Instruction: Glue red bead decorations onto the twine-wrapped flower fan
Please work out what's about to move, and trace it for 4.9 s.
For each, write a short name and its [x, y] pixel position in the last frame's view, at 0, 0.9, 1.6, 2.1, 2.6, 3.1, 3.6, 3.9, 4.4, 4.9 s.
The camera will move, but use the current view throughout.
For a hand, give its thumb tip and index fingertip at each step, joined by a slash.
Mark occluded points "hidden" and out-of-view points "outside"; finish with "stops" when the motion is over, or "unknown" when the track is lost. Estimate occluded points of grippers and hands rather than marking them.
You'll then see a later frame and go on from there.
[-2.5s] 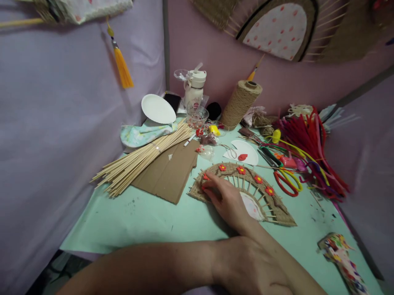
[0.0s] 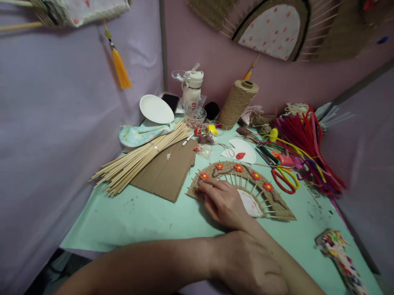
red clay lump: [240, 156] [240, 156] [240, 156] [244, 150] [267, 158] [265, 161] [246, 153] stops
small red clay bead: hidden hidden hidden hidden hidden hidden [287, 157] [271, 162] [249, 165] [229, 167]
left hand: outside/[267, 287] outside/[264, 283] [252, 177]/[248, 176] [243, 152]/[241, 149] [270, 161]/[264, 158] [261, 162]/[262, 162] [246, 156]/[243, 152] [259, 130]/[260, 138] [214, 142]/[239, 145] [206, 142]/[233, 142]
right hand: [208, 196]/[197, 184] [258, 171]/[265, 160] [289, 165]/[292, 162] [288, 162]/[286, 160] [272, 160]/[267, 156] [270, 166]/[272, 169] [294, 159]/[286, 159] [275, 162]/[266, 161] [239, 181]/[229, 168] [219, 195]/[227, 160]

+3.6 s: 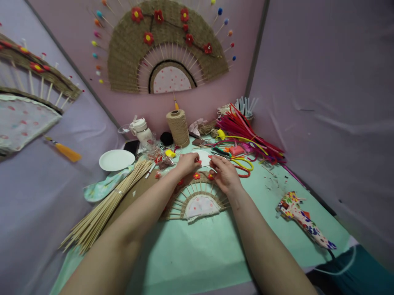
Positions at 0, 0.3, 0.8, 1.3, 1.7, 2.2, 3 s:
small red clay bead: [210, 157] [199, 167] [186, 176] [173, 184] hidden hidden [185, 184]
left hand: [201, 165]/[199, 162] [183, 147]/[196, 149] [152, 171]/[176, 163] [148, 174]/[173, 163] [154, 173]/[181, 163] [152, 172]/[179, 164] [165, 173]/[186, 166]
right hand: [212, 157]/[213, 158] [199, 166]/[197, 166] [176, 193]/[169, 186] [169, 211]/[170, 180] [167, 212]/[173, 177] [162, 228]/[163, 186] [194, 176]/[187, 170]

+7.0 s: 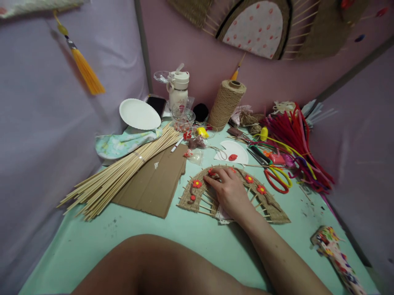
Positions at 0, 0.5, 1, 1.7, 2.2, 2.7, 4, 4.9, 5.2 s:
red clay lump: [233, 157] [233, 157] [233, 157] [232, 154] [261, 148] [265, 164] [233, 153] stops
right hand: [214, 182]/[204, 177] [250, 169]/[241, 159] [293, 169]/[292, 159] [310, 170]/[303, 161] [297, 169]/[295, 162] [286, 172]/[281, 170] [312, 172]/[296, 176] [234, 217]/[238, 184] [236, 223]/[242, 187]

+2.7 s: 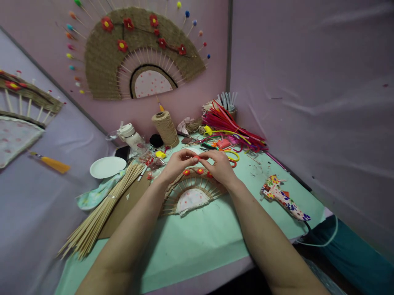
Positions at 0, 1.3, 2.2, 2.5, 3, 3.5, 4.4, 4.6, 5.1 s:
red clay lump: [196, 158] [187, 160] stops
small red clay bead: hidden [202, 159] hidden hidden hidden hidden hidden [189, 200] [217, 178]
left hand: [199, 159]/[198, 157] [173, 153]/[180, 151] [158, 175]/[178, 165] [161, 176]/[181, 166] [170, 175]/[193, 167] [168, 175]/[192, 167] [166, 175]/[188, 167] [168, 175]/[189, 168] [168, 174]/[185, 169]
right hand: [199, 159]/[197, 159] [202, 153]/[202, 159] [176, 208]/[174, 183] [182, 211]/[180, 184] [184, 212]/[180, 184] [182, 228]/[179, 191] [189, 213]/[182, 196] [198, 200]/[187, 198] [218, 178]/[220, 178]

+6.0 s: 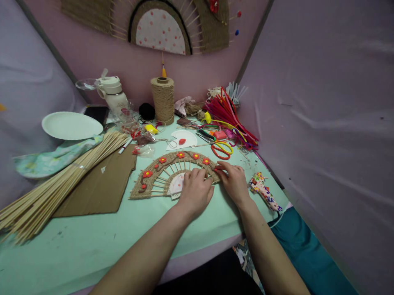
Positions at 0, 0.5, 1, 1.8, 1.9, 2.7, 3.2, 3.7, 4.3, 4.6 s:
left hand: [213, 186]/[213, 183] [212, 184]/[211, 183] [212, 185]/[212, 183] [212, 184]/[212, 184] [212, 185]/[212, 184] [211, 184]/[213, 182] [221, 193]/[222, 189] [219, 192]/[223, 187] [184, 143]/[180, 141] [184, 137]/[180, 140]
right hand: [219, 169]/[216, 164] [221, 173]/[216, 166] [220, 178]/[213, 171] [221, 178]/[217, 166] [220, 178]/[216, 167] [222, 178]/[219, 168] [231, 175]/[231, 165] [227, 132]/[229, 128] [213, 140]/[210, 137] [214, 140]/[211, 138]

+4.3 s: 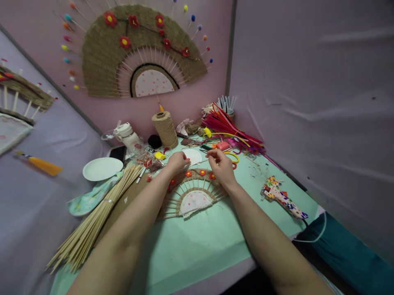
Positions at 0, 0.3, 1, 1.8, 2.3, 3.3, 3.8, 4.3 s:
small red clay bead: hidden hidden hidden [208, 167] [209, 155] [183, 181] [170, 195] hidden
left hand: [190, 162]/[187, 161] [188, 157]/[186, 160] [197, 168]/[193, 166] [191, 161]/[188, 159] [192, 163]/[193, 163] [148, 180]/[169, 169] [149, 182]/[170, 169] [158, 178]/[182, 170]
right hand: [211, 156]/[208, 154] [212, 156]/[209, 154] [197, 168]/[195, 166] [210, 161]/[211, 161] [209, 157]/[209, 151] [168, 226]/[161, 194] [168, 223]/[165, 188] [167, 231]/[166, 188]

